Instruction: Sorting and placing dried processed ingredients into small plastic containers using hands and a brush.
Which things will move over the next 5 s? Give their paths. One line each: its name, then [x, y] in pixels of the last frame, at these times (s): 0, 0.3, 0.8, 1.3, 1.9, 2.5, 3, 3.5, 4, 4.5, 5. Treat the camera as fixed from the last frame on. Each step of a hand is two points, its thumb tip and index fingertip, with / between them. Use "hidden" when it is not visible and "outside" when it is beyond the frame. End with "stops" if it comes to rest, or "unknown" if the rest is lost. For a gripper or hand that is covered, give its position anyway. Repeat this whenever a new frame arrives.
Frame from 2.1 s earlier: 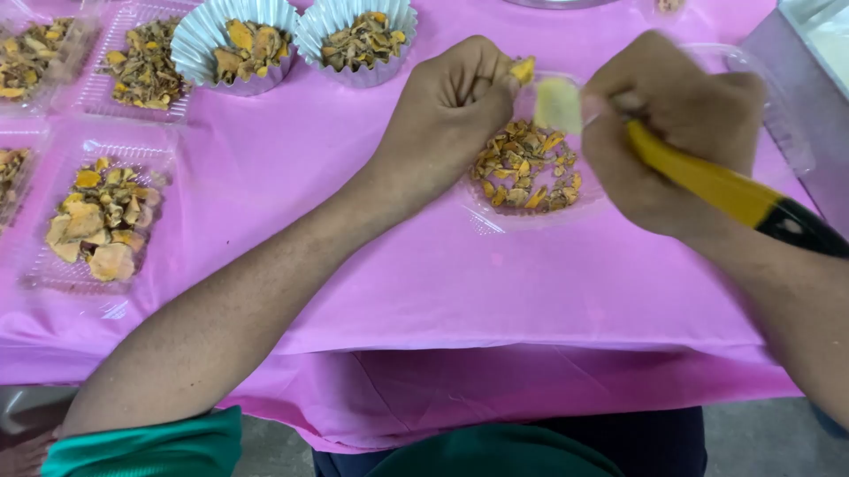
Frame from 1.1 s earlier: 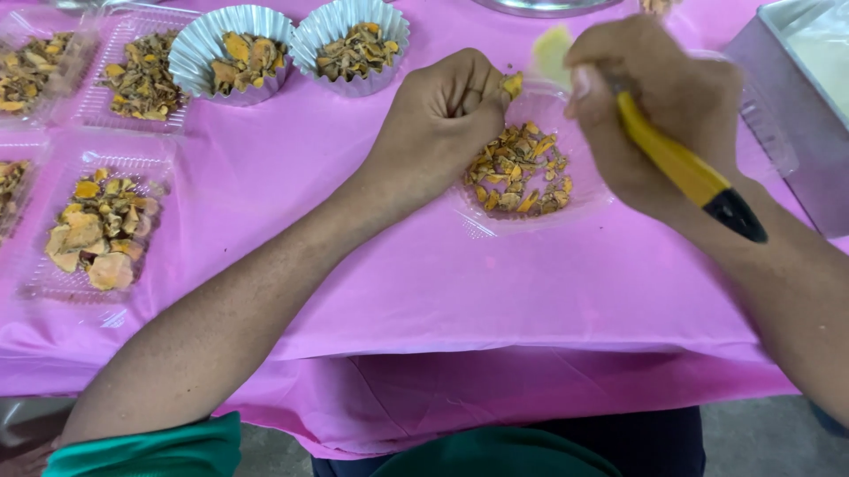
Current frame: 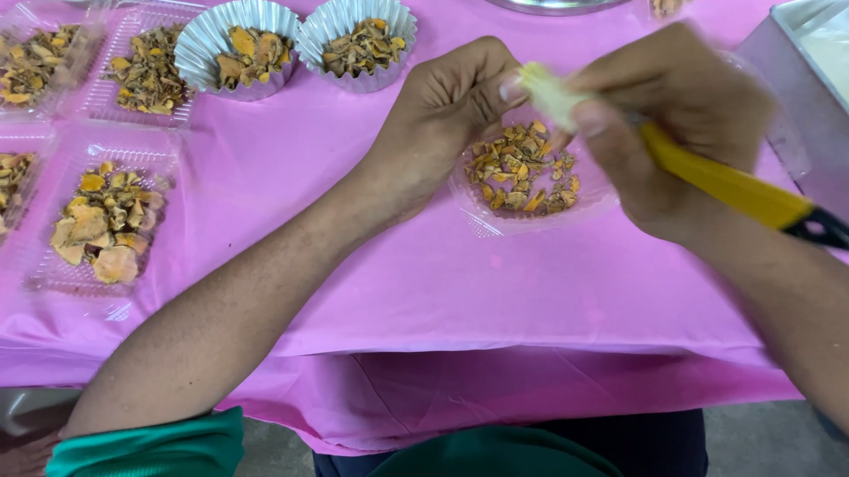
yellow-handled paintbrush: [683, 162] [707, 124] [686, 105] [689, 106] [567, 182] [632, 152] [634, 154] [633, 152] [702, 90] [703, 90] [648, 123]
small yellow dried turmeric slice: [527, 74] [556, 67] [597, 56] hidden hidden hidden hidden hidden hidden hidden hidden
small brownish dried turmeric chip: hidden hidden hidden hidden hidden [539, 149] [534, 142] [535, 129] [520, 107] [525, 116] [533, 124]
left hand: [525, 79]/[490, 111] [524, 83]/[505, 119] [526, 92]/[515, 96] [451, 137]/[473, 66] [455, 140]/[478, 122] [525, 139]/[510, 159] [523, 141]/[524, 151] [521, 126]/[526, 133] [501, 128]/[498, 132] [514, 125]/[501, 139] [513, 137]/[506, 142]
right hand: [581, 103]/[570, 86] [610, 64]/[600, 87] [617, 61]/[622, 74] [634, 68]/[602, 90] [516, 205]/[519, 199] [554, 156]/[559, 139] [548, 140]/[560, 133] [540, 128]/[560, 119] [571, 109]/[591, 76] [581, 105]/[592, 87] [548, 117]/[540, 91]

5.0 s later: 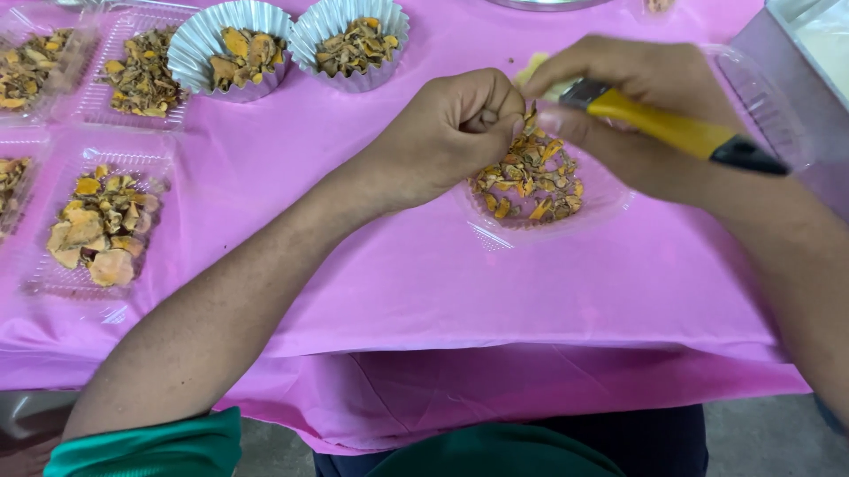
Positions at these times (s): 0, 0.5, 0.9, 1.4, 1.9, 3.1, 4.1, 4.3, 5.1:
yellow-handled paintbrush: [643, 117] [591, 147] [598, 137] [675, 132] [700, 140] [689, 82] [602, 133] [646, 119] [708, 85]
small brownish dried turmeric chip: [529, 119] [525, 113] [524, 98] [510, 80] [523, 119] hidden hidden hidden hidden
left hand: [510, 133]/[502, 137] [505, 121]/[512, 128] [516, 105]/[512, 120] [505, 86]/[459, 112] [512, 123]/[490, 133] [464, 128]/[477, 72] [476, 127]/[487, 128] [511, 125]/[526, 121] [508, 108]/[507, 124]
right hand: [544, 112]/[536, 86] [532, 130]/[539, 118] [533, 117]/[546, 105] [592, 115]/[606, 68] [615, 127]/[604, 117] [652, 93]/[590, 76] [548, 137]/[534, 131] [554, 115]/[548, 101] [591, 73]/[620, 34]

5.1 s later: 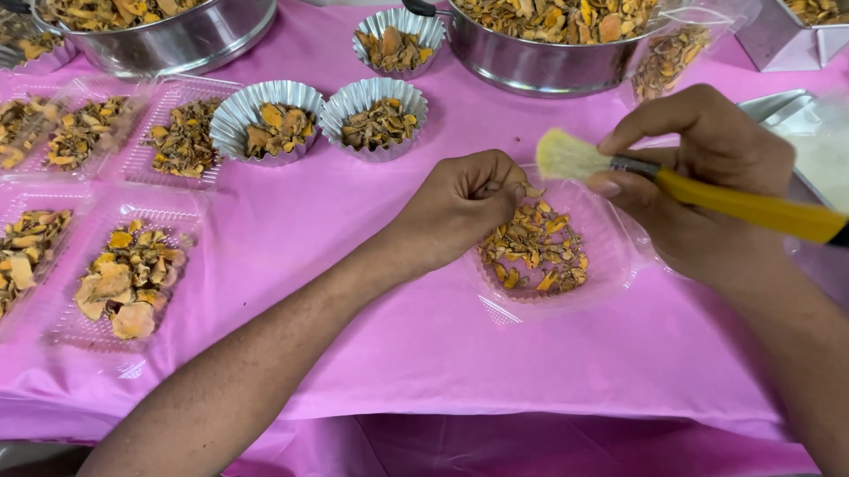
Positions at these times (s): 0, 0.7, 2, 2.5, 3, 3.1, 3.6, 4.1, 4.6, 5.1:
yellow-handled paintbrush: [692, 191] [696, 168] [694, 152] [631, 198] [626, 201] [626, 201] [602, 208] [671, 183] [681, 176] [692, 152]
thin brown dried turmeric fragment: [532, 192] [530, 202] [530, 197] [542, 193] [539, 197] [540, 196] [529, 193] [526, 191] [524, 190] [520, 179]
left hand: [515, 193]/[515, 207] [517, 210]/[523, 215] [520, 198]/[516, 211] [523, 183]/[539, 186] [531, 203]/[540, 209] [530, 208]/[540, 209] [525, 194]/[520, 211] [514, 210]/[494, 209] [511, 205]/[505, 212] [504, 187]/[500, 201]
right hand: [590, 172]/[614, 143] [610, 209]/[600, 179] [595, 156]/[586, 148] [551, 193]/[549, 203] [550, 188]/[539, 201] [549, 186]/[539, 200] [543, 195]/[547, 216] [602, 180]/[604, 170] [586, 172]/[595, 178] [627, 139]/[625, 145]

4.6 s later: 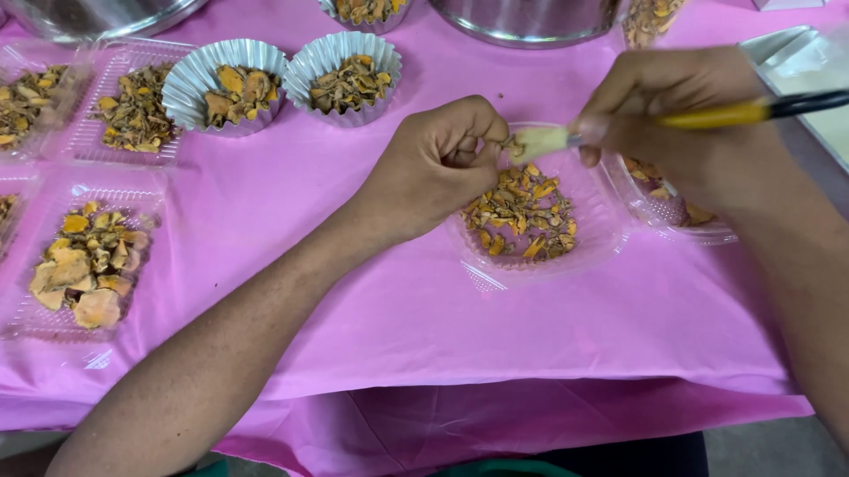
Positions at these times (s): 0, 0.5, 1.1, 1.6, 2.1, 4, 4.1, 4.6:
yellow-handled paintbrush: [683, 121] [697, 90] [591, 153] [654, 120] [702, 90] hidden [766, 42] [602, 142]
thin brown dried turmeric fragment: [511, 144] [507, 132] [512, 150] [524, 143] [511, 118] hidden hidden hidden
left hand: [498, 163]/[491, 170] [489, 143]/[485, 157] [491, 156]/[494, 164] [513, 143]/[503, 163] [496, 119]/[513, 128] [486, 175]/[505, 166] [495, 168]/[497, 168] [514, 171]/[520, 161]
right hand: [579, 122]/[589, 128] [624, 79]/[622, 86] [533, 148]/[524, 127] [576, 99]/[582, 106] [641, 55]/[607, 64] unknown

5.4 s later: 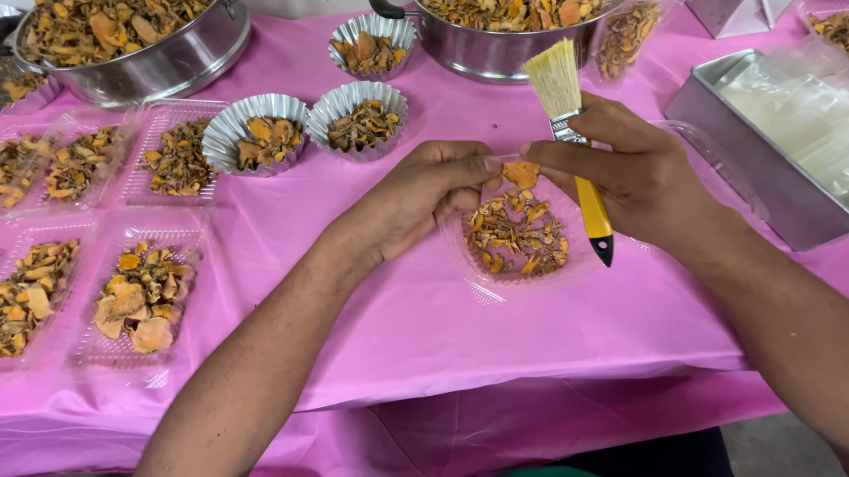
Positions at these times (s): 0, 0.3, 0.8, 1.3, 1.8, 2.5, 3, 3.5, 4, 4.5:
yellow-handled paintbrush: [577, 156] [643, 142] [651, 173] [601, 194] [642, 169] [635, 168] [605, 200] [644, 185] [590, 164] [590, 178]
broad orange dried turmeric slice: [520, 172] [508, 162] [497, 168] [488, 164] [503, 174] [492, 160] [492, 160] [495, 166] [501, 166] [520, 166]
left hand: [496, 165]/[510, 172] [490, 152]/[471, 178] [482, 159]/[460, 182] [483, 171]/[458, 185] [486, 162]/[460, 183] [476, 150]/[451, 177] [484, 155]/[460, 182] [483, 152]/[460, 182] [483, 154]/[472, 183] [499, 165]/[498, 181]
right hand: [543, 168]/[538, 146] [583, 130]/[602, 73] [575, 184]/[570, 147] [548, 199]/[544, 178] [559, 168]/[567, 151] [568, 166]/[567, 149] [545, 183]/[549, 169] [558, 182]/[559, 170] [548, 163]/[538, 157] [529, 166]/[527, 177]

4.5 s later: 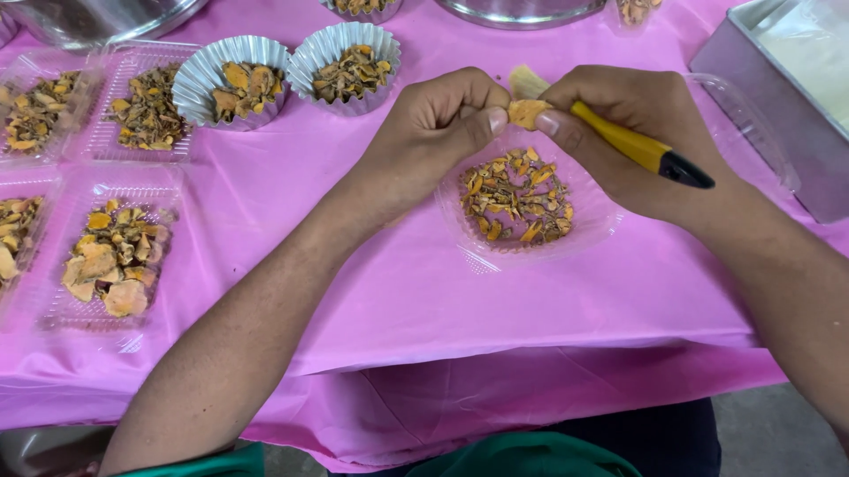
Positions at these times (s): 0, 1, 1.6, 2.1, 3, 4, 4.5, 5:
yellow-handled paintbrush: [609, 130] [664, 168] [628, 160] [644, 139] [692, 61] [534, 154] [508, 153] [561, 125]
broad orange dried turmeric slice: [528, 114] [496, 97] [504, 120] [494, 92] [613, 51] hidden hidden hidden
left hand: [505, 111]/[502, 132] [467, 98]/[457, 118] [481, 139]/[477, 138] [473, 99]/[463, 110] [494, 129]/[497, 115] [439, 145]/[461, 116] [436, 147]/[460, 122] [463, 141]/[474, 143]
right hand: [539, 115]/[536, 129] [595, 119]/[586, 127] [581, 127]/[567, 139] [585, 99]/[584, 108] [614, 55]/[621, 78] [502, 181]/[480, 168] [475, 183]/[480, 186] [511, 139]/[518, 141]

